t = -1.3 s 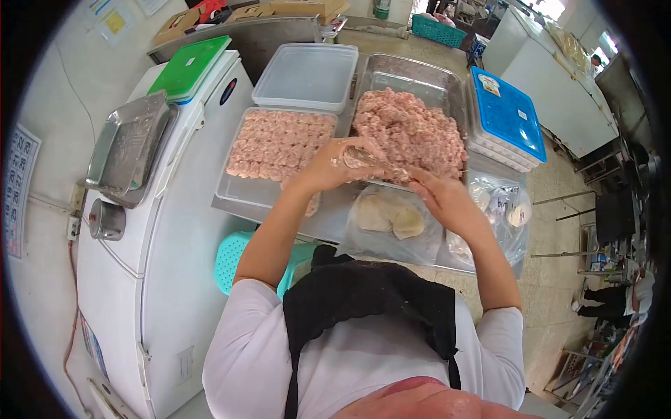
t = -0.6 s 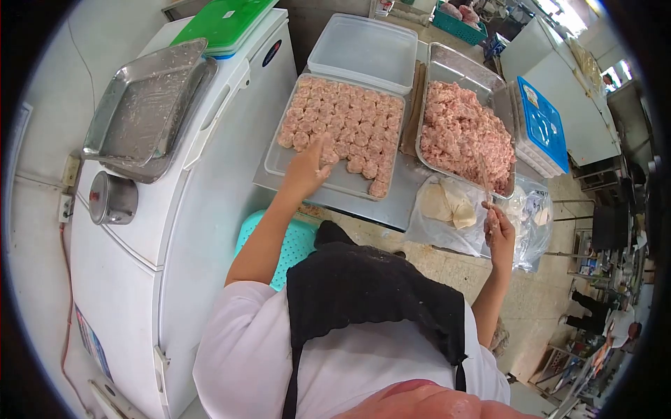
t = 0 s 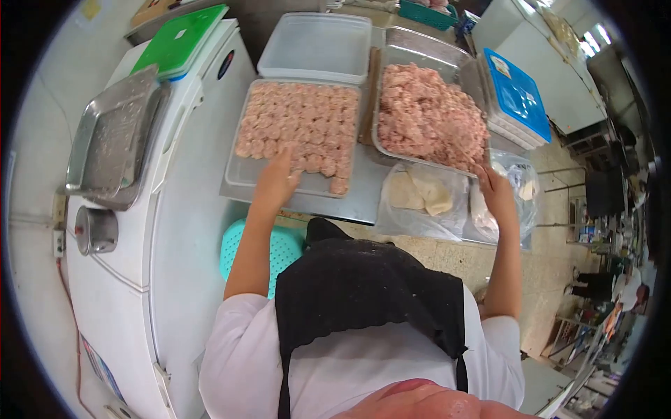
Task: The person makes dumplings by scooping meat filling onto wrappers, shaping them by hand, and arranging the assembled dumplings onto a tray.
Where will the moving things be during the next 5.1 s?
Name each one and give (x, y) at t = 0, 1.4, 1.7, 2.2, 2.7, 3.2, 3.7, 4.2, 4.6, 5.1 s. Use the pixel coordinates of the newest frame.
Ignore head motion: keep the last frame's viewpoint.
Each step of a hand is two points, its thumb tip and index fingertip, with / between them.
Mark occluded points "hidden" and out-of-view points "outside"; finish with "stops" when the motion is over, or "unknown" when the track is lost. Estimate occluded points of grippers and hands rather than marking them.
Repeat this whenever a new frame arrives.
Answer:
wooden filling spatula: (469, 155) (476, 166) (467, 167) (459, 166) (464, 141) (477, 138) (496, 146) (483, 137) (479, 152) (438, 146)
meat dumpling in round wrapper: hidden (418, 167) (409, 157) (385, 145) (450, 115) (440, 121) (466, 132) (432, 126) (424, 126) (405, 124)
left hand: (297, 171)/(291, 147) (412, 158)/(409, 148) (400, 147)/(402, 138) (382, 139)/(381, 127) (424, 90)/(447, 92) (411, 92)/(438, 96) (478, 141)/(472, 103) (444, 143)/(436, 126) (437, 146)/(439, 117) (415, 140)/(413, 123)
right hand: (480, 171)/(479, 171) (491, 168)/(491, 171) (478, 168)/(481, 171) (463, 166)/(472, 172) (465, 150)/(459, 150) (496, 158)/(493, 148) (511, 161)/(501, 159) (500, 160)/(498, 143) (493, 163)/(490, 157) (458, 169)/(458, 155)

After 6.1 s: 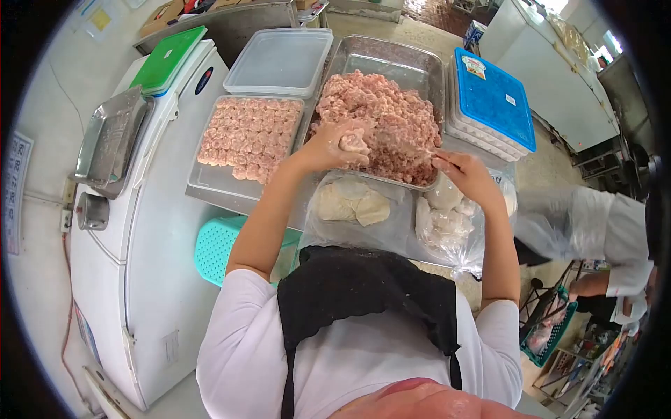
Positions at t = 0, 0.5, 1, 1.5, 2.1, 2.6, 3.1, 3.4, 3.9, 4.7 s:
wooden filling spatula: (417, 149) (391, 162) (373, 169) (358, 184) (338, 199) (404, 174) (417, 176) (424, 171) (419, 167) (396, 173)
meat dumpling in round wrapper: (353, 144) (361, 152) (310, 164) (206, 181) (223, 172) (241, 171) stops
meat dumpling in round wrapper: hidden hidden hidden hidden hidden hidden hidden (341, 191) (346, 183) (337, 151)
left hand: (365, 160)/(362, 135) (374, 173)/(373, 142) (328, 182)/(319, 162) (211, 189)/(201, 162) (225, 179)/(216, 151) (223, 175)/(220, 155) (358, 196)/(360, 186) (341, 191)/(338, 188) (339, 174)/(341, 163) (326, 144)/(337, 138)
right hand: (436, 164)/(434, 153) (426, 173)/(422, 160) (402, 190)/(401, 175) (366, 210)/(361, 204) (341, 226)/(342, 220) (411, 185)/(416, 177) (435, 186)/(437, 191) (451, 176)/(451, 178) (432, 169)/(432, 173) (412, 178)/(410, 177)

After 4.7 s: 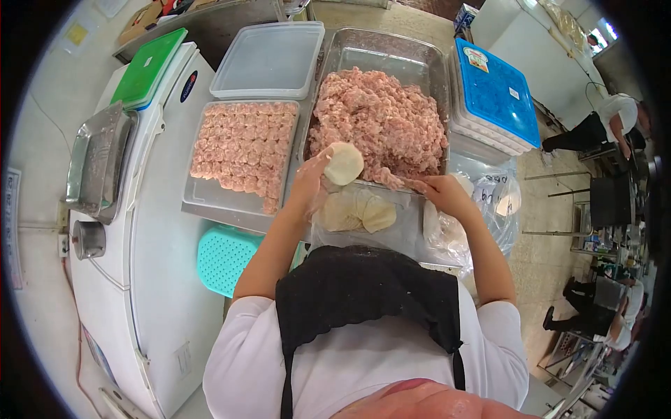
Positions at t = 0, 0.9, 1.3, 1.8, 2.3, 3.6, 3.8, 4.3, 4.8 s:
wooden filling spatula: (404, 181) (422, 180) (414, 182) (404, 146) (378, 136) (438, 136) (420, 157) (439, 153) (372, 186)
meat dumpling in round wrapper: (343, 163) (348, 181) (384, 190) (364, 120) (358, 113) (382, 133) (393, 146) (377, 140) (335, 157)
left hand: (330, 157)/(341, 148) (343, 178)/(351, 170) (382, 189)/(390, 179) (316, 100)/(356, 92) (321, 89)/(358, 91) (411, 156)/(402, 118) (422, 170)/(420, 142) (401, 165)/(393, 132) (345, 186)/(339, 161)
right hand: (421, 187)/(419, 184) (427, 183)/(439, 189) (425, 181)/(425, 185) (420, 164)/(420, 151) (413, 164)/(410, 150) (463, 158)/(458, 150) (452, 171)/(444, 157) (466, 169)/(463, 158) (405, 202)/(406, 184)

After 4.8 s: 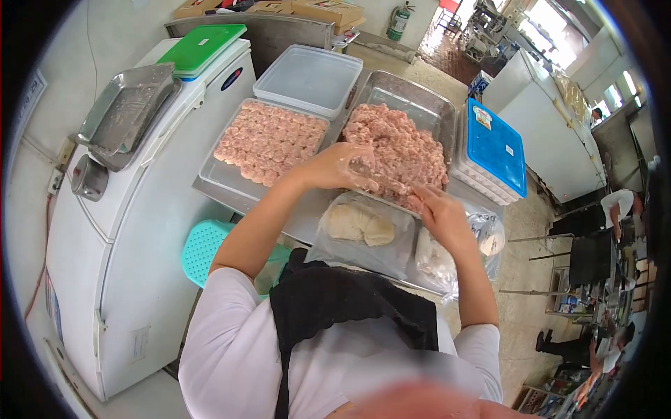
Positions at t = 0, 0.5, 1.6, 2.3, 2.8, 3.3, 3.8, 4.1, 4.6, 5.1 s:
wooden filling spatula: (392, 185) (320, 172) (431, 198) (430, 202) (436, 190) (417, 200) (393, 196) (412, 155) (409, 162) (453, 173)
meat dumpling in round wrapper: (360, 166) (261, 154) (246, 168) stops
meat dumpling in round wrapper: hidden hidden hidden (381, 222) (357, 190) (330, 173) (323, 175) (373, 149) (385, 138) (410, 140)
left hand: (370, 184)/(368, 164) (256, 169)/(256, 150) (251, 171)/(251, 146) (383, 219)/(384, 216) (351, 181)/(357, 172) (323, 165)/(329, 156) (317, 165)/(326, 158) (359, 130)/(377, 131) (359, 117)/(389, 122) (418, 151)/(408, 118)
right hand: (417, 201)/(419, 189) (338, 194)/(345, 183) (444, 205)/(452, 205) (451, 208)/(454, 213) (444, 195)/(447, 198) (426, 203)/(428, 207) (401, 195)/(407, 206) (416, 165)/(407, 168) (430, 184)/(431, 176) (456, 179)/(449, 182)

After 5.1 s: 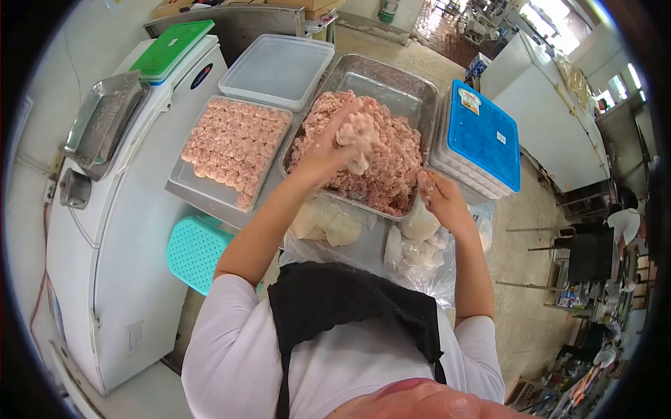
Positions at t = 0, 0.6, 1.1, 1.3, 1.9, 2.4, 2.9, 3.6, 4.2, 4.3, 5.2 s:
wooden filling spatula: (417, 170) (392, 161) (406, 164) (383, 182) (286, 180) (311, 187) (333, 192) (403, 199) (405, 212) (418, 203) (392, 197)
meat dumpling in round wrapper: (355, 134) (346, 155) (357, 161) (356, 175) (254, 171) (180, 165) (192, 164) stops
left hand: (364, 147)/(356, 108) (359, 172)/(354, 152) (374, 180)/(372, 152) (366, 195)/(367, 169) (266, 193)/(267, 168) (181, 172)/(176, 152) (195, 166)/(186, 141) (236, 190)/(239, 166) (235, 192)/(234, 172) (252, 187)/(250, 171) (321, 197)/(328, 189)
right hand: (419, 177)/(414, 179) (416, 175)/(413, 163) (429, 192)/(425, 181) (416, 199)/(415, 187) (315, 203)/(323, 187) (318, 221)/(320, 213) (339, 225)/(334, 225) (419, 201)/(427, 206) (420, 219)/(423, 222) (440, 208)/(441, 211) (414, 199)/(421, 205)

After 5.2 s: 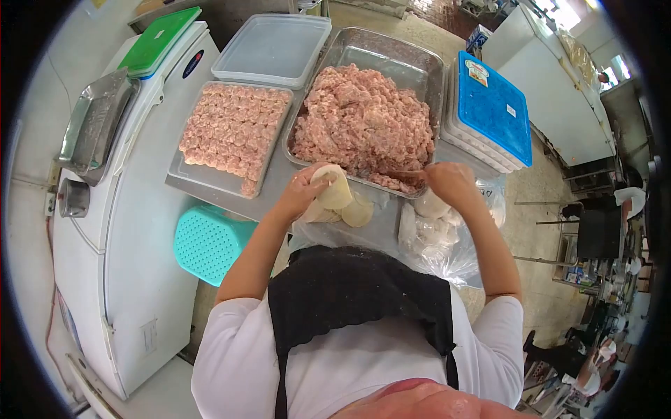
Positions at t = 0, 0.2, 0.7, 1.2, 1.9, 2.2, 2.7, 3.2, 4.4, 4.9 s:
wooden filling spatula: (405, 174) (400, 188) (390, 135) (409, 137) (416, 106) (390, 130) (387, 136) (416, 134) (402, 143) (409, 142)
meat dumpling in round wrapper: (331, 185) (333, 191) (353, 136) (339, 113) (373, 135) (356, 129) (336, 114) (346, 104) (362, 131) (371, 130)
left hand: (330, 178)/(337, 169) (336, 194)/(347, 192) (331, 110)/(358, 114) (324, 93)/(343, 84) (351, 111)/(376, 108) (332, 104)/(360, 105) (305, 80)/(353, 87) (353, 114)/(354, 79) (377, 149)/(373, 119) (388, 150)/(384, 124)
right hand: (429, 175)/(435, 182) (412, 191)/(422, 200) (394, 149)/(387, 148) (418, 162)/(416, 144) (417, 146)/(413, 138) (410, 150)/(410, 141) (419, 162)/(416, 146) (422, 142)/(423, 137) (428, 160)/(427, 152) (434, 162)/(433, 146)

